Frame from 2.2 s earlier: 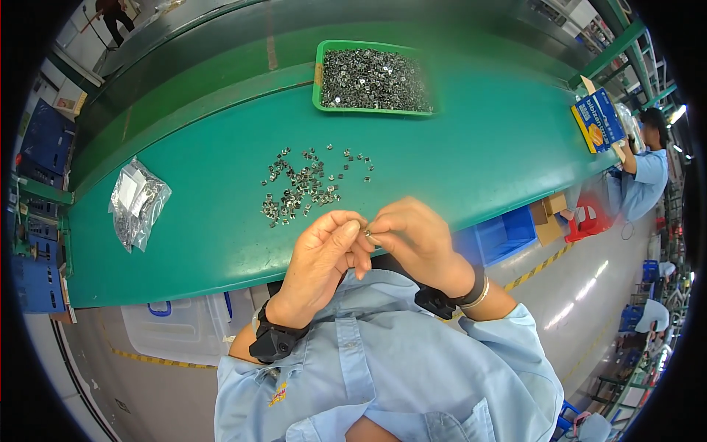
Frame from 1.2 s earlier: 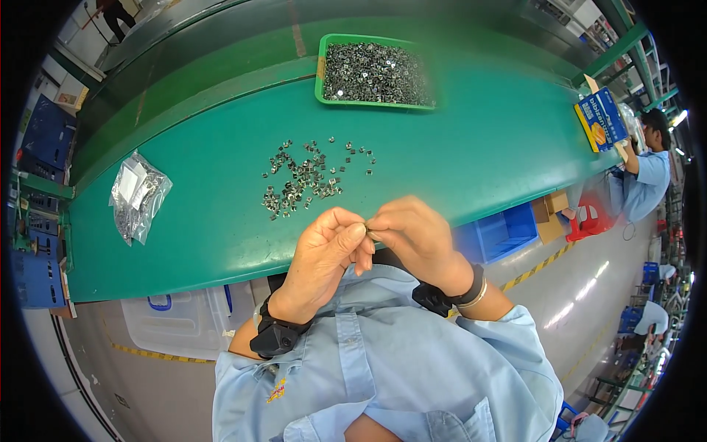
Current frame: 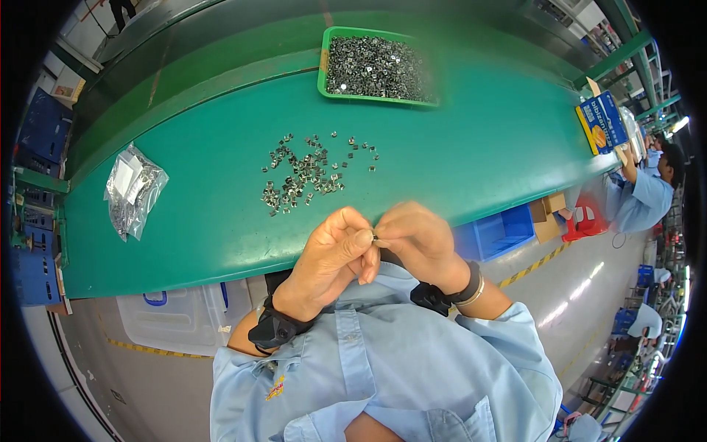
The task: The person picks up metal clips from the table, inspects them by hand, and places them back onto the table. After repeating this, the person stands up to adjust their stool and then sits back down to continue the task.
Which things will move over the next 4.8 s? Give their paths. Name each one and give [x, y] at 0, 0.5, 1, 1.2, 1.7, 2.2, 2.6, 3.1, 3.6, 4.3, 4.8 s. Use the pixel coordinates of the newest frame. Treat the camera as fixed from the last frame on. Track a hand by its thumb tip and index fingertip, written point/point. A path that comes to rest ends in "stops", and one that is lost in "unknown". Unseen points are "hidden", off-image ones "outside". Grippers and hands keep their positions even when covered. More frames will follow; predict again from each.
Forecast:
small metal clip: [374, 236] [375, 227] [388, 179] hidden hidden hidden hidden hidden hidden hidden hidden
small metal clip: [372, 148] [372, 148] [372, 148] [372, 148] [371, 148] [364, 194] [359, 214] [356, 220] [361, 223] [371, 228] [369, 233]
left hand: [361, 228]/[365, 235] [361, 224]/[366, 227] [350, 212]/[361, 209] [343, 213]/[355, 205] [346, 217]/[357, 208] [357, 203]/[364, 198] [347, 210]/[359, 214] [343, 214]/[355, 218] [347, 219]/[357, 225] [357, 219]/[363, 228] [354, 225]/[360, 232]
right hand: [379, 240]/[382, 234] [378, 232]/[382, 225] [399, 170]/[401, 167] [416, 86]/[415, 81] [384, 153]/[378, 144] [380, 198]/[373, 190] [368, 224]/[365, 211] [370, 225]/[370, 215] [371, 228]/[371, 219] [375, 232]/[378, 221] [374, 241]/[377, 229]

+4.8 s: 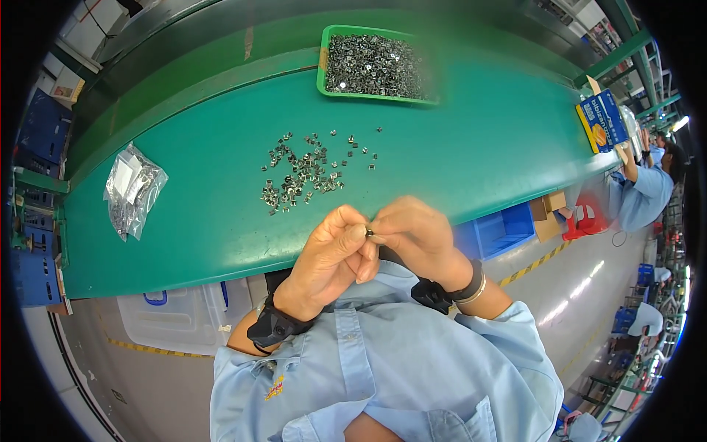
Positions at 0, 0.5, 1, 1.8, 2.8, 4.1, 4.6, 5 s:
small metal clip: [374, 156] [374, 156] [374, 156] [374, 156] [374, 156] [370, 215] stops
left hand: [354, 224]/[360, 231] [360, 225]/[362, 233] [357, 218]/[363, 228] [344, 215]/[358, 214] [350, 219]/[362, 214] [355, 215]/[370, 212] stops
right hand: [373, 239]/[377, 228] [374, 239]/[378, 230] [375, 231]/[379, 224] [389, 134]/[391, 126] [416, 77]/[415, 72] [374, 222]/[377, 207] stops

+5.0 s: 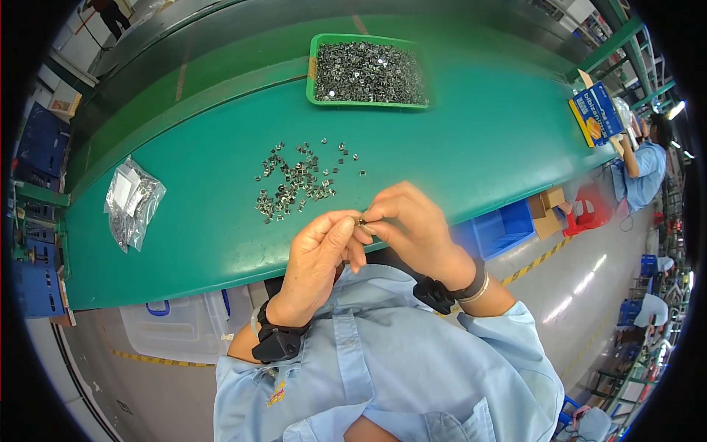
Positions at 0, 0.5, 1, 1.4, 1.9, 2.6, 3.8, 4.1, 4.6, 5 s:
small metal clip: [360, 221] [359, 226] [360, 227] [362, 230] [367, 232] [368, 235] [369, 230] [369, 231] hidden hidden
left hand: [345, 222]/[361, 217] [349, 225]/[362, 222] [348, 227]/[363, 227] [349, 227]/[363, 231] [355, 229]/[363, 235] [353, 228]/[360, 234] [355, 224]/[361, 235] [356, 227]/[361, 236] [336, 218]/[349, 209] [339, 225]/[351, 214]
right hand: [369, 227]/[370, 215] [366, 231]/[369, 219] [368, 231]/[369, 221] [370, 234]/[371, 223] [371, 238]/[375, 226] [373, 238]/[375, 232] [373, 235]/[379, 227] [372, 236]/[378, 228] [399, 127]/[402, 124] [372, 146]/[373, 138]

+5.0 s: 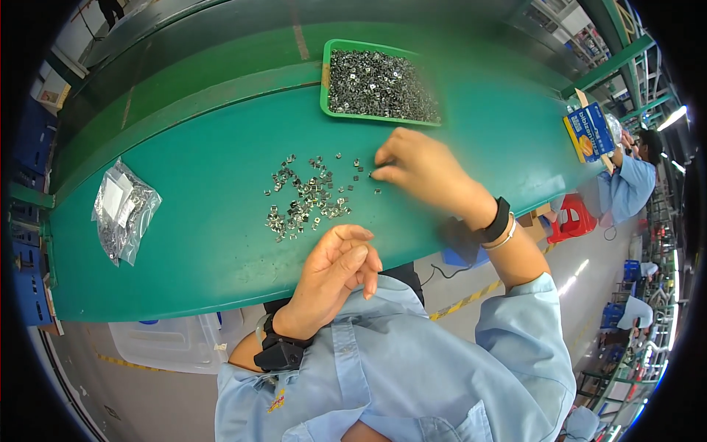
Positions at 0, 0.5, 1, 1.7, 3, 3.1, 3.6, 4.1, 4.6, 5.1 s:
small metal clip: [371, 175] [376, 213] [380, 249] [387, 261] [392, 255] [400, 241] hidden hidden hidden hidden
small metal clip: [378, 191] [378, 191] [378, 191] [378, 191] [378, 191] [378, 191] [378, 191] [383, 220] [362, 218] hidden
left hand: [359, 246]/[368, 235] [356, 235]/[368, 228] [367, 245]/[378, 247] [372, 253]/[377, 259] [370, 248]/[381, 256] [365, 246]/[378, 252] [360, 248]/[376, 247] [363, 240]/[377, 237] [362, 230]/[375, 229] [324, 215]/[339, 209]
right hand: [386, 163]/[387, 155] [387, 216]/[387, 205] [388, 251]/[391, 242] [389, 262]/[394, 253] [394, 252]/[400, 246] [406, 220]/[407, 217] [399, 155]/[393, 144] [392, 225]/[390, 215] [377, 220]/[374, 213] [465, 244]/[463, 240]

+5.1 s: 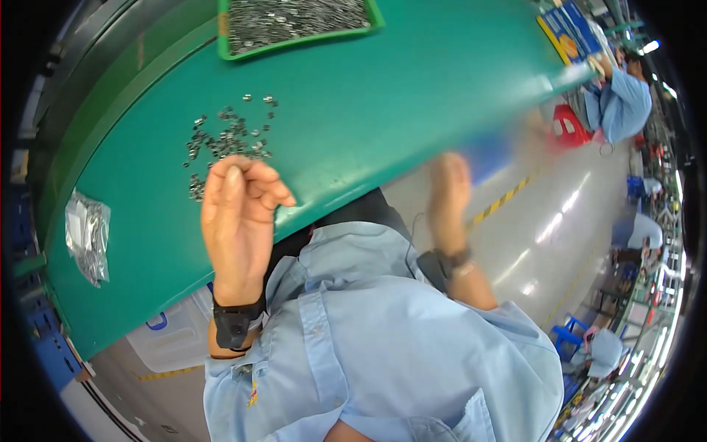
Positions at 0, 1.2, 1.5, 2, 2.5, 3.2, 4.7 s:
small metal clip: hidden hidden hidden hidden [401, 194] [401, 194] [407, 168]
left hand: [231, 172]/[247, 161] [387, 157]/[423, 131] [413, 156]/[440, 130] [392, 154]/[431, 130] [477, 125]/[498, 96] unknown
right hand: [439, 164]/[435, 160] [396, 260]/[398, 262] [435, 243]/[435, 244] [480, 195]/[478, 192] [396, 195]/[393, 195] [383, 203]/[385, 205] [397, 167]/[396, 169]

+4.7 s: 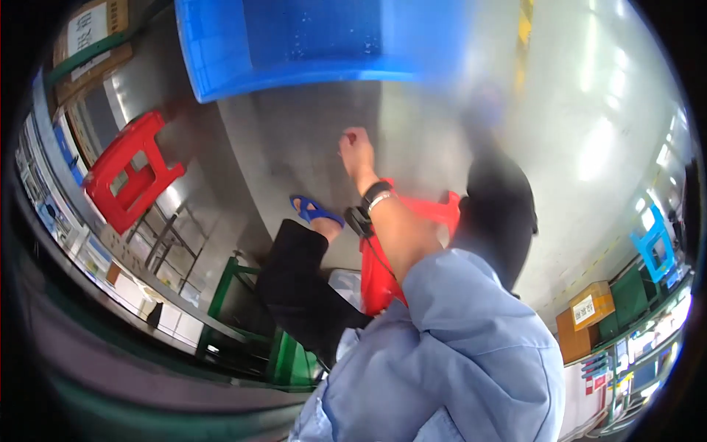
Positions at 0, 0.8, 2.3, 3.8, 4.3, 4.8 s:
small metal clip: [349, 136] outside hidden hidden hidden hidden
right hand: [344, 137]/[346, 133] outside [270, 410]/[251, 404] [266, 419]/[242, 416] [281, 413]/[256, 413] [272, 417]/[249, 415]

